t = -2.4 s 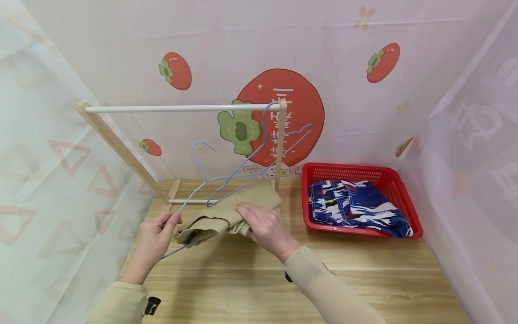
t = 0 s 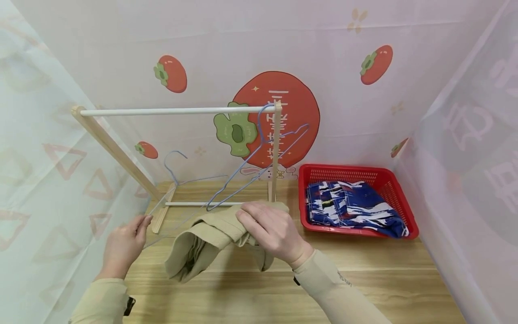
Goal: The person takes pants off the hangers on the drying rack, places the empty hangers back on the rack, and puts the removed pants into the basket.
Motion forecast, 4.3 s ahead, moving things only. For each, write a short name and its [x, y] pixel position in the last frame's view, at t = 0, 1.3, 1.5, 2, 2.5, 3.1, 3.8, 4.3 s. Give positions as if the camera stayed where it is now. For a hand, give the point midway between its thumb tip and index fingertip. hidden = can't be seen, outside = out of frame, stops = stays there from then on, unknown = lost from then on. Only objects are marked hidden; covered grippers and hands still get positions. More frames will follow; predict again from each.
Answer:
khaki pants: [225, 236] [244, 233] [245, 231] [246, 233] [247, 233] [252, 224] [302, 186] [340, 173]
light blue wire hanger: [180, 200] [152, 151] [150, 147] [150, 147] [151, 156] [154, 162] [149, 160] [148, 159]
left hand: [143, 221] [115, 182] [111, 173] [110, 169] [111, 179] [116, 189] [116, 195] [175, 227]
right hand: [238, 214] [255, 214] [256, 212] [257, 213] [258, 213] [266, 203] [333, 173] [379, 161]

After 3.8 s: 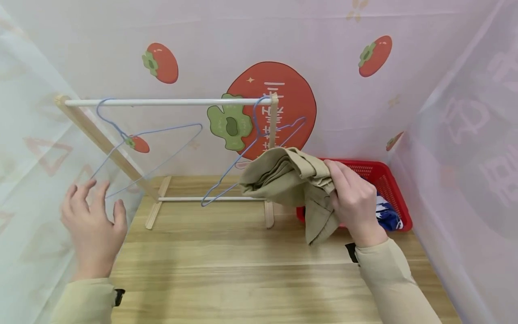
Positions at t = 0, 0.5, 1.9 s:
khaki pants: [299, 182] [337, 168] [366, 170]
left hand: [105, 193] [169, 225] [215, 266]
right hand: [331, 169] [377, 156] [375, 165]

